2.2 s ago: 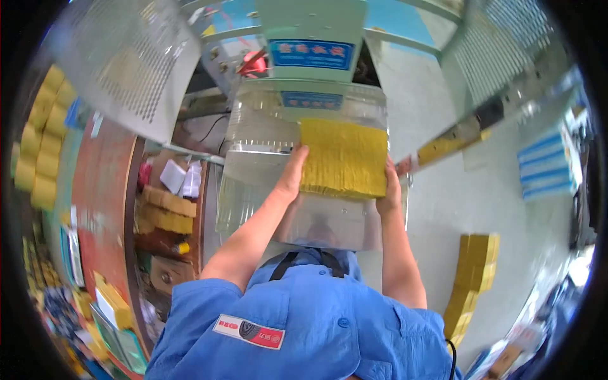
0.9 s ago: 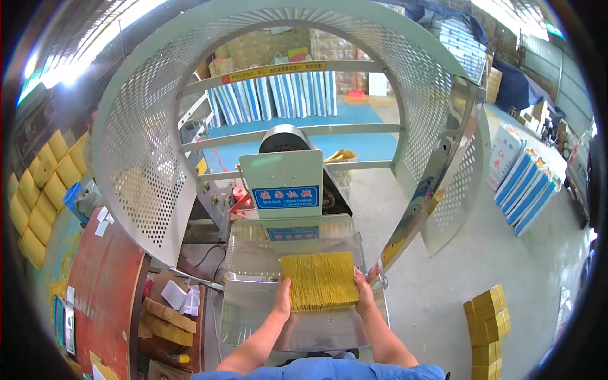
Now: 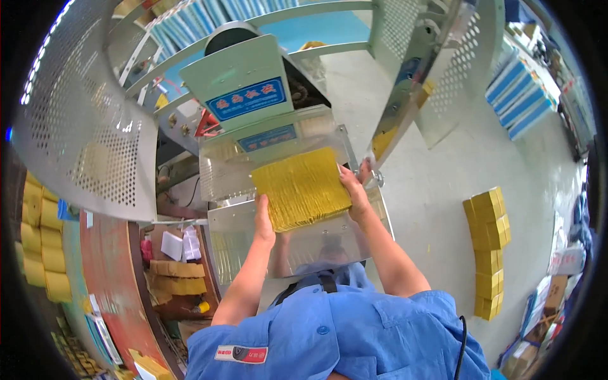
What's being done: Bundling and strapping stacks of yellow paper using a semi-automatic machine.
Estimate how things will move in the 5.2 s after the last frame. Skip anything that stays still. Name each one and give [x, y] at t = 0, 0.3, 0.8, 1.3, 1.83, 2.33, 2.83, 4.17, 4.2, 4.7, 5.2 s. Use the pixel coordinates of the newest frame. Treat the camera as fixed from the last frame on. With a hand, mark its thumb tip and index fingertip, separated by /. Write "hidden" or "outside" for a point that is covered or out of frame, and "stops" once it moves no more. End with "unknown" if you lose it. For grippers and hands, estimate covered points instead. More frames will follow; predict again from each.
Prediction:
yellow paper stack: [301, 188] [300, 189] [294, 184] [307, 185] [302, 184] [303, 182] [303, 178] [296, 230] stops
left hand: [263, 197]/[270, 188] [260, 196]/[264, 186] [250, 188]/[261, 181] [261, 185]/[272, 177] [261, 189]/[266, 178] [261, 189]/[272, 183] [264, 182]/[273, 176] [264, 243]/[261, 240] stops
right hand: [342, 176]/[335, 165] [341, 177]/[333, 168] [333, 177]/[328, 166] [353, 177]/[347, 167] [346, 168]/[335, 163] [345, 167]/[335, 160] [345, 161]/[340, 152] [338, 209]/[332, 199] [336, 213]/[332, 204] [344, 217]/[341, 210] [342, 215]/[338, 210]

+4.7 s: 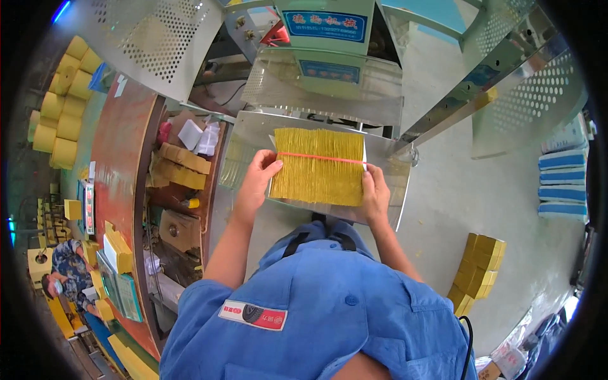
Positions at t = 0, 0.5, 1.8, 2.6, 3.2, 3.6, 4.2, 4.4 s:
yellow paper stack: [318, 166] [318, 165] [313, 169] [392, 285] [434, 352] [462, 342] [471, 320] [472, 311]
left hand: [279, 162]/[277, 156] [279, 160]/[278, 158] [269, 153]/[287, 156] [386, 256]/[395, 255] [452, 327]/[446, 330] [478, 320]/[471, 321] [479, 303]/[472, 303] [477, 298]/[473, 294]
right hand: [365, 173]/[365, 166] [364, 171]/[362, 165] [363, 173]/[357, 165] [408, 307]/[413, 296] [423, 368]/[428, 360] [449, 356]/[451, 351] [457, 332]/[457, 327] [459, 323]/[458, 319]

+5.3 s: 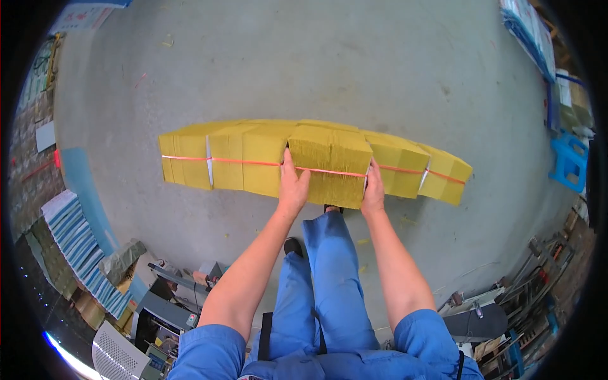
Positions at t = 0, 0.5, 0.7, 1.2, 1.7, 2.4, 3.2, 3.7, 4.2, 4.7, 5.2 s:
left hand: [308, 171]/[287, 150] [316, 277]/[322, 266] [243, 359]/[255, 351] outside outside outside outside outside outside outside outside
right hand: [373, 167]/[368, 156] [381, 257]/[375, 239] [340, 361]/[333, 345] outside outside outside outside outside stops

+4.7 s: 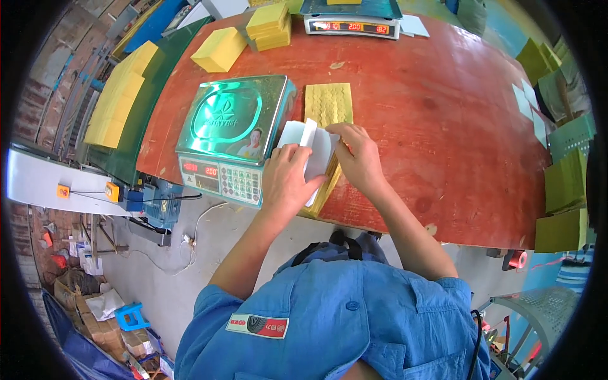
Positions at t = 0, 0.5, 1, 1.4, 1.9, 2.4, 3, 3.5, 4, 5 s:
white paper sheet: [308, 136] [310, 136] [309, 135] [309, 143] [300, 138] [298, 138] [290, 137] [290, 150] [417, 181] [579, 225]
white paper sheet: [323, 154] [319, 154] [319, 150] [322, 157] [319, 147] [317, 145] [309, 152] [311, 149] [424, 180] [519, 246]
left hand: [320, 179]/[309, 155] [319, 178]/[310, 153] [321, 179]/[310, 153] [313, 180]/[307, 164] [308, 172]/[303, 158] [310, 170]/[304, 155] [282, 163]/[285, 144] [273, 162]/[271, 161] [394, 174]/[393, 172] [583, 208]/[585, 210]
right hand: [342, 144]/[333, 129] [339, 145]/[330, 131] [339, 143]/[331, 130] [340, 148]/[334, 135] [335, 162]/[326, 152] [329, 164]/[320, 156] [306, 158]/[314, 161] [321, 155]/[329, 161] [441, 189]/[443, 187] [520, 252]/[523, 248]

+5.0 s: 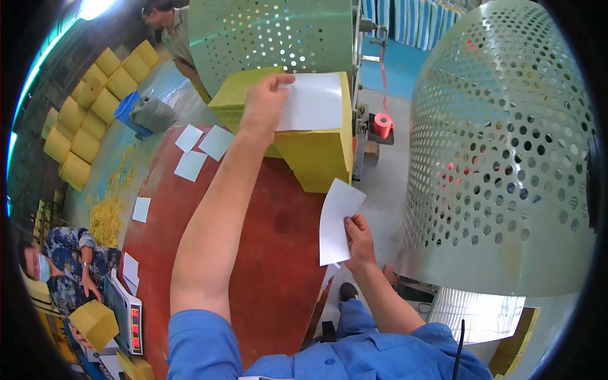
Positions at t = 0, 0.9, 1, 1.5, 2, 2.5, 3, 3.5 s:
yellow paper stack: [318, 142] [340, 152] [331, 162] [264, 300] [246, 335] [255, 340] stops
white paper sheet: [312, 102] [354, 122] [345, 133] [227, 331] [225, 375] hidden hidden hidden
white paper sheet: [337, 222] [346, 203] [342, 217] [340, 320] [292, 316] [285, 307] [281, 307] [273, 308]
left hand: [287, 93]/[294, 82] [342, 104]/[341, 94] [332, 116]/[333, 102] [221, 326]/[204, 304] [207, 368]/[213, 351] [209, 375]/[212, 359] stops
right hand: [346, 219]/[343, 213] [360, 198]/[356, 192] [363, 209]/[360, 201] [347, 311]/[334, 298] [286, 313]/[276, 309] [277, 304]/[264, 296] [275, 309]/[263, 302] [267, 313]/[260, 304]

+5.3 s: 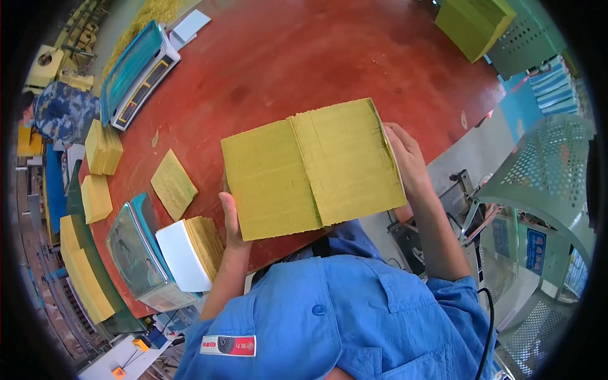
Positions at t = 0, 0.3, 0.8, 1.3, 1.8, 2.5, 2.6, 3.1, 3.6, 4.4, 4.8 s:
yellow paper stack: [312, 169] [312, 169] [310, 174] [402, 282] [446, 331] [457, 310] [457, 312] [472, 311] stops
left hand: [222, 192]/[240, 167] [222, 178]/[236, 160] [237, 169]/[259, 161] [326, 265]/[340, 260] [442, 313]/[448, 301] [423, 299]/[430, 293] [422, 299]/[431, 294] [460, 303]/[465, 293] [475, 309]/[481, 298] [476, 308]/[481, 296] [473, 302]/[477, 293]
right hand: [386, 128]/[370, 130] [388, 132]/[369, 132] [380, 146]/[363, 141] [440, 311]/[448, 291] [450, 346]/[456, 338] [472, 328]/[475, 323] [471, 331]/[476, 325] [472, 330]/[474, 327] [472, 332]/[473, 332] [483, 332]/[503, 323] [471, 350]/[480, 347]

